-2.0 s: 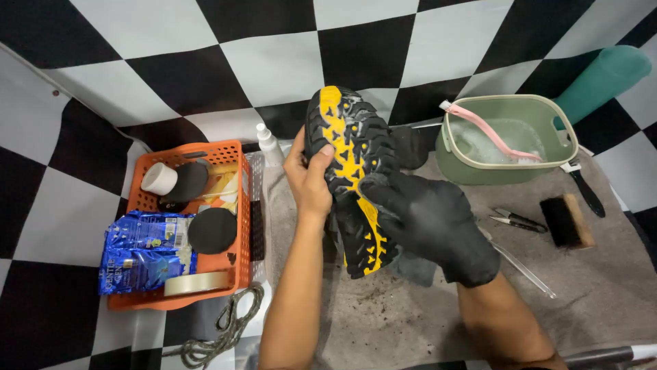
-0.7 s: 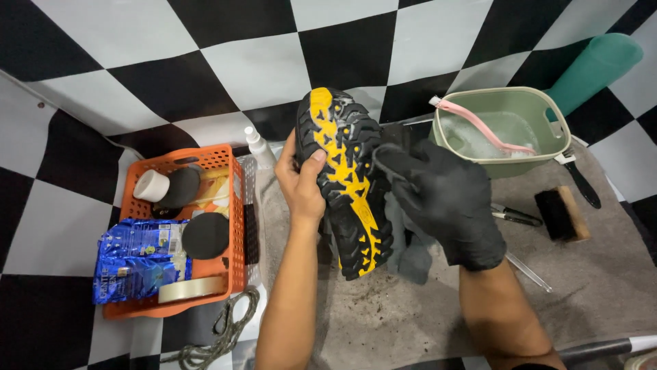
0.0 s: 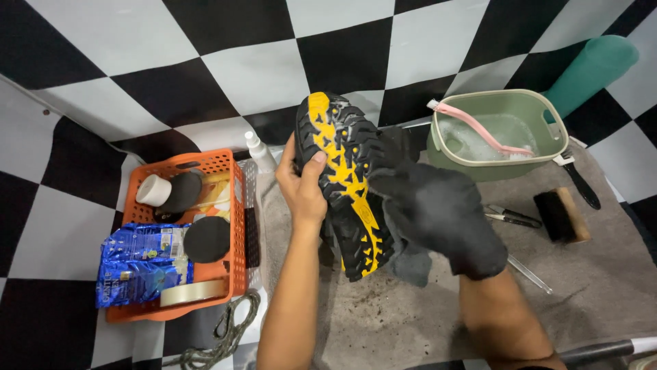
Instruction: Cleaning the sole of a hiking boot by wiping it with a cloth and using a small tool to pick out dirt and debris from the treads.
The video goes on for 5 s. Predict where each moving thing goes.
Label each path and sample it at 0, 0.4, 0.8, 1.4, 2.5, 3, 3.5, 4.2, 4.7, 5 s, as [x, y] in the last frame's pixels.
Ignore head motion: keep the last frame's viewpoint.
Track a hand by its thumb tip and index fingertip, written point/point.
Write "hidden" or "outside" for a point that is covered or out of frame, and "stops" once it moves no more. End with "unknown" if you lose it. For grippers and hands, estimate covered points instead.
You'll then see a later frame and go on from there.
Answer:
dark grey cloth: [408, 248] [407, 250] [408, 252] [407, 256] [408, 261] [417, 224] [381, 253] [387, 259] [386, 257] [389, 266]
left hand: [325, 152]/[306, 125] [330, 154]/[308, 126] [335, 155]/[313, 126] [328, 151]/[309, 125] [287, 150]/[305, 131] [296, 146]/[311, 129] [306, 142]/[317, 126] [303, 142]/[314, 129] [296, 143]/[309, 130] [291, 144]/[305, 131]
right hand: [382, 210]/[366, 184] [375, 188]/[373, 166] [377, 192]/[369, 172] [366, 192]/[353, 165] [340, 190]/[334, 178] [452, 166]/[484, 154] [337, 200]/[335, 181] [355, 209]/[347, 178] [343, 197]/[335, 180] [341, 220]/[339, 209]

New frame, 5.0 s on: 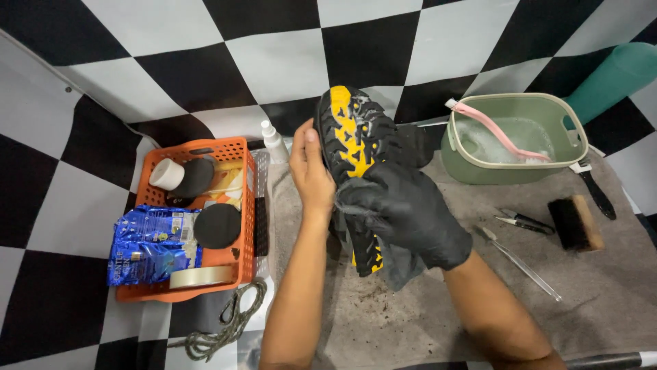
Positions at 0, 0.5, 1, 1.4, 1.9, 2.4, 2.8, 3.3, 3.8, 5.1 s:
left hand: [307, 132]/[320, 121] [309, 132]/[320, 120] [301, 133]/[313, 122] [305, 131]/[316, 122] [300, 132]/[313, 122] [297, 133]/[310, 122] [305, 133]/[318, 121] [304, 133]/[318, 121] [296, 132]/[312, 119] [289, 133]/[310, 120]
right hand: [353, 211]/[351, 201] [354, 205]/[347, 194] [355, 191]/[345, 182] [379, 211]/[358, 176] [361, 191]/[354, 167] [360, 205]/[343, 187] [365, 212]/[354, 190] [363, 212]/[353, 192] [378, 217]/[362, 197] [382, 229]/[364, 212]

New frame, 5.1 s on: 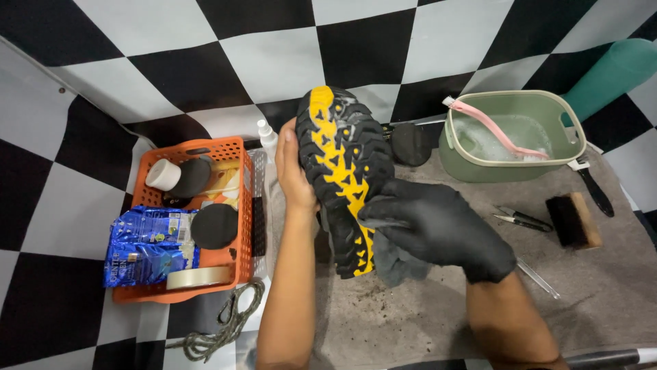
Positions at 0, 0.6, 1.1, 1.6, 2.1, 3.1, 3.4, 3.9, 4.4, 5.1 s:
black hiking boot with yellow tread: [345, 180] [352, 187] [369, 191] [372, 191] [373, 191] [370, 188] [373, 189] [372, 188] [373, 189] [379, 193]
dark grey cloth: [396, 259] [400, 251] [393, 257] [394, 254] [391, 252] [399, 245] [394, 244] [402, 233] [398, 236] [402, 231]
left hand: [285, 133]/[306, 119] [299, 136]/[326, 120] [336, 142]/[350, 124] [340, 142]/[352, 124] [341, 143]/[353, 126] [333, 139]/[347, 125] [341, 139]/[350, 124] [335, 138]/[344, 123] [341, 139]/[350, 123] [351, 145]/[358, 129]
right hand: [380, 229]/[361, 212] [380, 219]/[375, 192] [363, 196]/[356, 178] [370, 194]/[365, 181] [369, 186]/[363, 174] [381, 180]/[383, 158] [379, 170]/[376, 156] [397, 166]/[387, 153] [386, 186]/[377, 162] [394, 159]/[388, 145]

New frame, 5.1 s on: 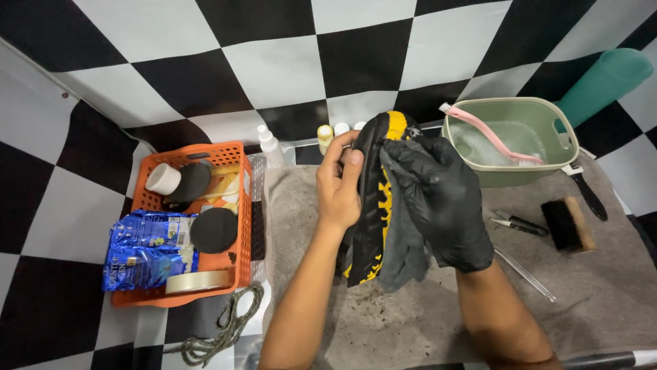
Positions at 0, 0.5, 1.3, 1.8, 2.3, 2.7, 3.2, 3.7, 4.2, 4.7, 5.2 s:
black hiking boot with yellow tread: [379, 196] [373, 194] [375, 194] [375, 195] [373, 193] [376, 195] [367, 192] [373, 193] [368, 193] [357, 196] [363, 198]
dark grey cloth: [402, 233] [423, 208] [422, 238] [411, 236] [411, 244] [411, 239] [415, 230] [410, 245] [425, 205] [446, 202] [413, 239]
left hand: [352, 150]/[358, 134] [338, 145]/[350, 129] [337, 142]/[348, 128] [338, 144]/[348, 129] [335, 142]/[345, 128] [341, 143]/[351, 130] [327, 143]/[339, 130] [337, 143]/[346, 131] [327, 143]/[337, 131] [322, 173]/[336, 131] [346, 174]/[344, 136]
right hand: [395, 164]/[389, 150] [429, 146]/[454, 110] [413, 196]/[405, 161] [401, 164]/[394, 148] [397, 186]/[386, 172] [391, 172]/[391, 149] [408, 157]/[409, 135] [400, 179]/[402, 152] [446, 132]/[445, 121] [497, 135]/[485, 140] [390, 165]/[389, 150]

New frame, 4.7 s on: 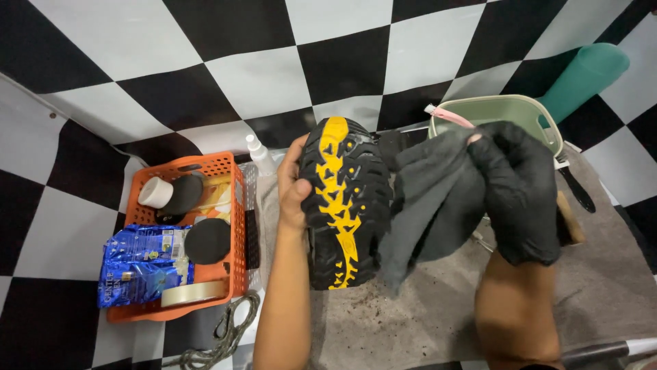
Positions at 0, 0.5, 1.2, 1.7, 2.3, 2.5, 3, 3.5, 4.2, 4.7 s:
black hiking boot with yellow tread: [344, 201] [350, 202] [359, 206] [362, 207] [368, 209] [372, 210] [375, 209] [364, 205] [353, 200] [362, 202]
dark grey cloth: [431, 202] [399, 241] [406, 232] [413, 229] [408, 253] [410, 247] [408, 248] [406, 244] [398, 243] [406, 238]
left hand: [307, 181]/[320, 138] [332, 180]/[329, 142] [347, 187]/[343, 146] [349, 185]/[346, 145] [364, 191]/[360, 146] [372, 191]/[365, 144] [381, 193]/[369, 148] [360, 187]/[353, 143] [344, 175]/[335, 139] [349, 180]/[341, 143]
right hand: [475, 136]/[464, 141] [373, 170]/[372, 154] [388, 151]/[392, 136] [399, 152]/[395, 136] [388, 167]/[387, 158] [403, 159]/[407, 148] [402, 147]/[407, 143] [381, 162]/[388, 137] [382, 165]/[374, 146] [403, 150]/[397, 137]

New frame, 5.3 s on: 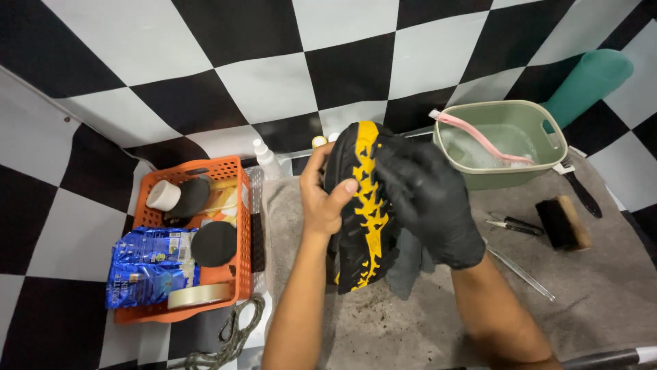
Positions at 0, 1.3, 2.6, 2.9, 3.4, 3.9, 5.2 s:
black hiking boot with yellow tread: [364, 205] [353, 200] [300, 190] [302, 189] [309, 195] [347, 196] [354, 200]
dark grey cloth: [408, 255] [405, 249] [417, 252] [413, 273] stops
left hand: [353, 179]/[344, 144] [335, 171]/[327, 142] [231, 169]/[249, 136] [245, 169]/[261, 136] [270, 178]/[281, 139] [300, 187]/[317, 155] [334, 211]/[316, 141]
right hand: [385, 173]/[377, 157] [362, 179]/[357, 162] [436, 214]/[430, 213] [383, 204]/[376, 140] [370, 235]/[367, 135] [358, 219]/[376, 122] [386, 189]/[397, 132]

